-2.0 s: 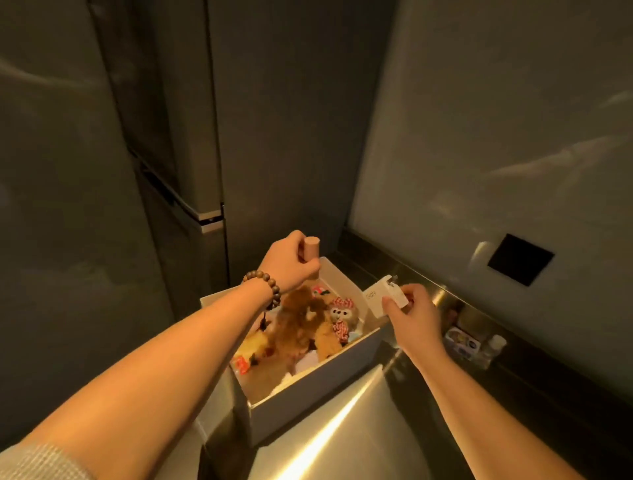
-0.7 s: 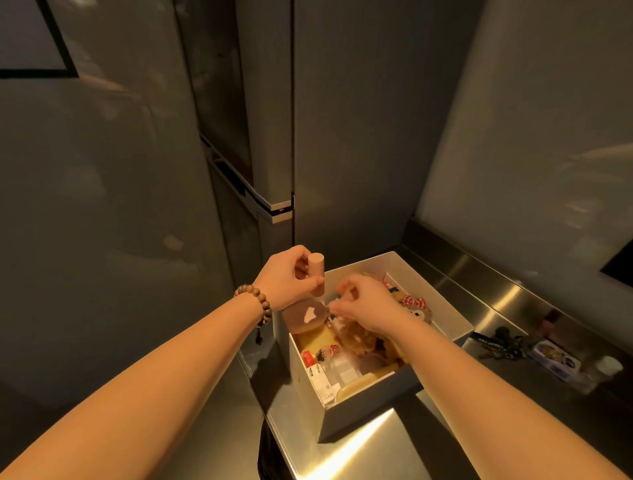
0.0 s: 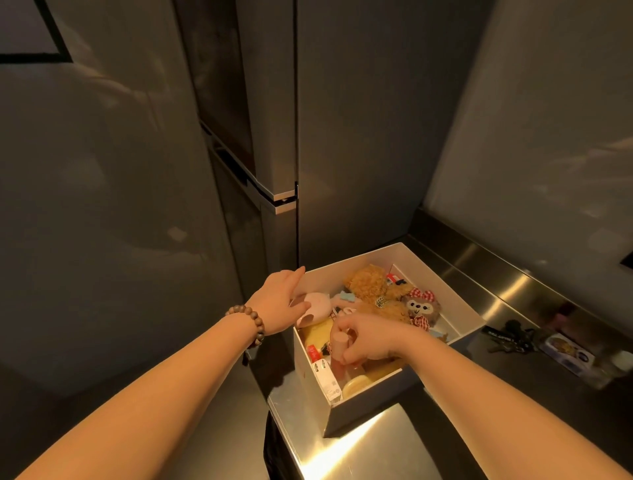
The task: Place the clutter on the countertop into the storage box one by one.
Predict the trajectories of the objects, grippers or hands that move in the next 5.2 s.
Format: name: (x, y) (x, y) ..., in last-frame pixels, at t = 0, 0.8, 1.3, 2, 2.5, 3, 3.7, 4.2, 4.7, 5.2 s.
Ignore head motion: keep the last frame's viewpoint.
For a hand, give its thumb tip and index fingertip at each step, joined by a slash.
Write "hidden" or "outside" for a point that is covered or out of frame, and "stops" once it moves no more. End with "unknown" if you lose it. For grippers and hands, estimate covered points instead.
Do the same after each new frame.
peach cosmetic tube: (339, 348) (344, 380) stops
keychain with green charm: (511, 337) (511, 337) (511, 337) (511, 337) (523, 347) (516, 422) (448, 285) (354, 347) (349, 361) (349, 361)
clear bottle with white cap: (610, 369) (610, 369) (610, 369) (618, 369) (612, 378) (588, 414) (534, 319) (415, 303) (368, 322) (313, 327)
left hand: (311, 298)/(305, 263) (307, 293)/(302, 263) (427, 301)/(425, 262) (536, 369)/(524, 322) (528, 361)/(527, 337) (511, 432)/(512, 408) (465, 288)/(456, 273) (361, 351)/(361, 340) (309, 289)/(306, 270) (295, 290)/(301, 266)
right hand: (339, 359)/(329, 343) (344, 381)/(329, 346) (425, 346)/(425, 301) (580, 367)/(623, 364) (582, 374)/(596, 369) (562, 409)/(577, 407) (510, 318)/(531, 305) (403, 304)/(416, 280) (359, 319)/(360, 296) (307, 333)/(298, 306)

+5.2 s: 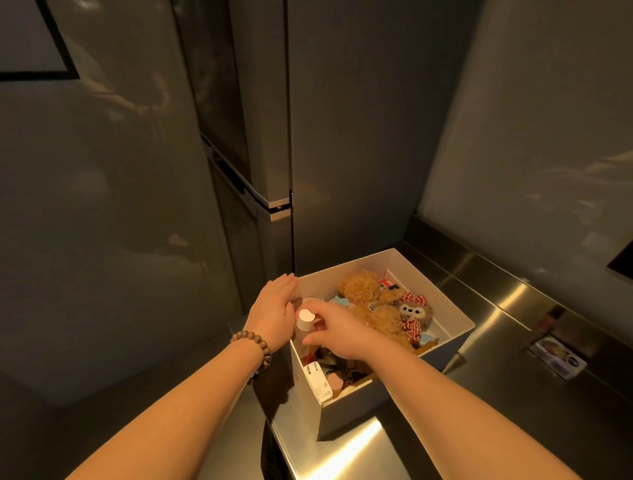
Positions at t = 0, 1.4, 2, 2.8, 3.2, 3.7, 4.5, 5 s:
clear bottle with white cap: (306, 330) hidden (272, 332) stops
pink lip gloss tube: (543, 328) (543, 328) (543, 328) (554, 314) (500, 242) (432, 300) (440, 316) (440, 316)
purple and white cartoon packet: (559, 357) (559, 357) (559, 357) (556, 360) (537, 301) (500, 288) (471, 289) (377, 340)
left hand: (289, 294)/(295, 272) (323, 288)/(317, 254) (556, 341)/(535, 303) (561, 318)/(565, 316) (512, 246)/(508, 237) (435, 307)/(439, 297) (430, 293)/(426, 277) (321, 284)/(322, 263)
right hand: (300, 336)/(291, 310) (359, 321)/(365, 283) (571, 377)/(580, 361) (540, 363)/(562, 348) (524, 308)/(543, 290) (488, 299)/(510, 277) (461, 303)/(480, 276) (379, 345)/(365, 317)

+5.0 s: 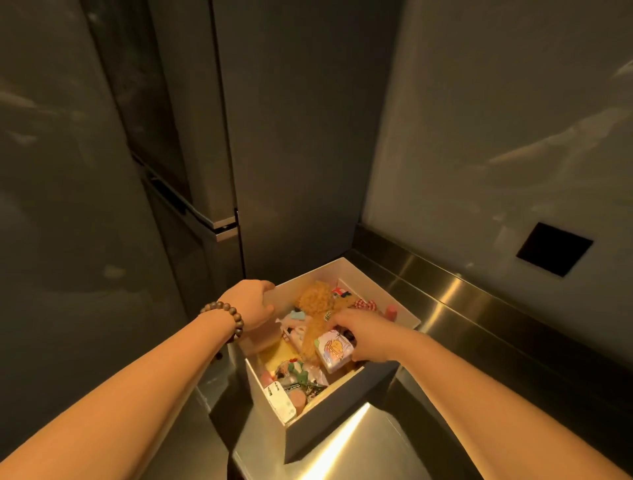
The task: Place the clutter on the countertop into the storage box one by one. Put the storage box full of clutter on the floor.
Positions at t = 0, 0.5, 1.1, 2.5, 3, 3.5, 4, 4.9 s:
white storage box: (318, 356) (318, 356) (318, 356) (307, 372) (205, 424) outside outside (55, 462)
purple and white cartoon packet: (334, 349) (322, 372) (48, 460) stops
left hand: (275, 301)/(275, 279) (271, 315)/(263, 283) (279, 351)/(252, 319) (246, 343)/(218, 311) (111, 449)/(58, 405) outside outside outside
right hand: (337, 354)/(321, 329) (321, 368)/(323, 366) (367, 315)/(371, 276) (352, 350)/(358, 315) (253, 387)/(263, 331) outside/(25, 373) outside/(11, 351) (80, 436)/(92, 407)

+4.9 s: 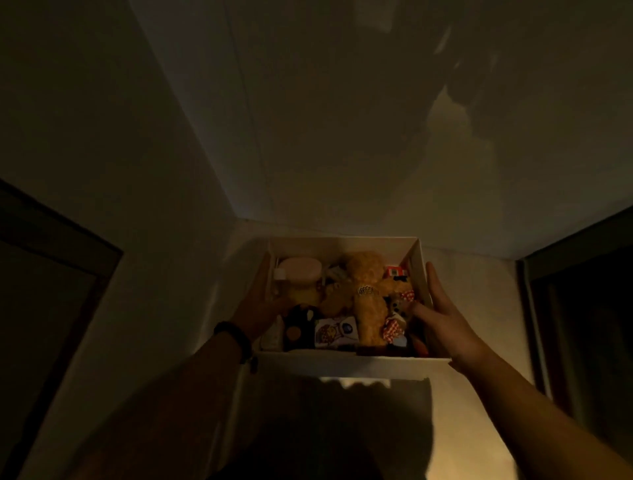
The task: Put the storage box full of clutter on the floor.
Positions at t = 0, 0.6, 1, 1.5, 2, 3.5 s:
white storage box: (348, 305) (347, 276) (346, 276) (349, 261) stops
left hand: (299, 289)/(270, 247) (317, 263)/(292, 232) (317, 318)/(293, 273) (325, 284)/(288, 248) (319, 295)/(282, 262) unknown
right hand: (404, 307)/(424, 261) (376, 281)/(392, 254) (367, 324)/(401, 277) (369, 295)/(408, 261) (374, 306)/(407, 278) unknown

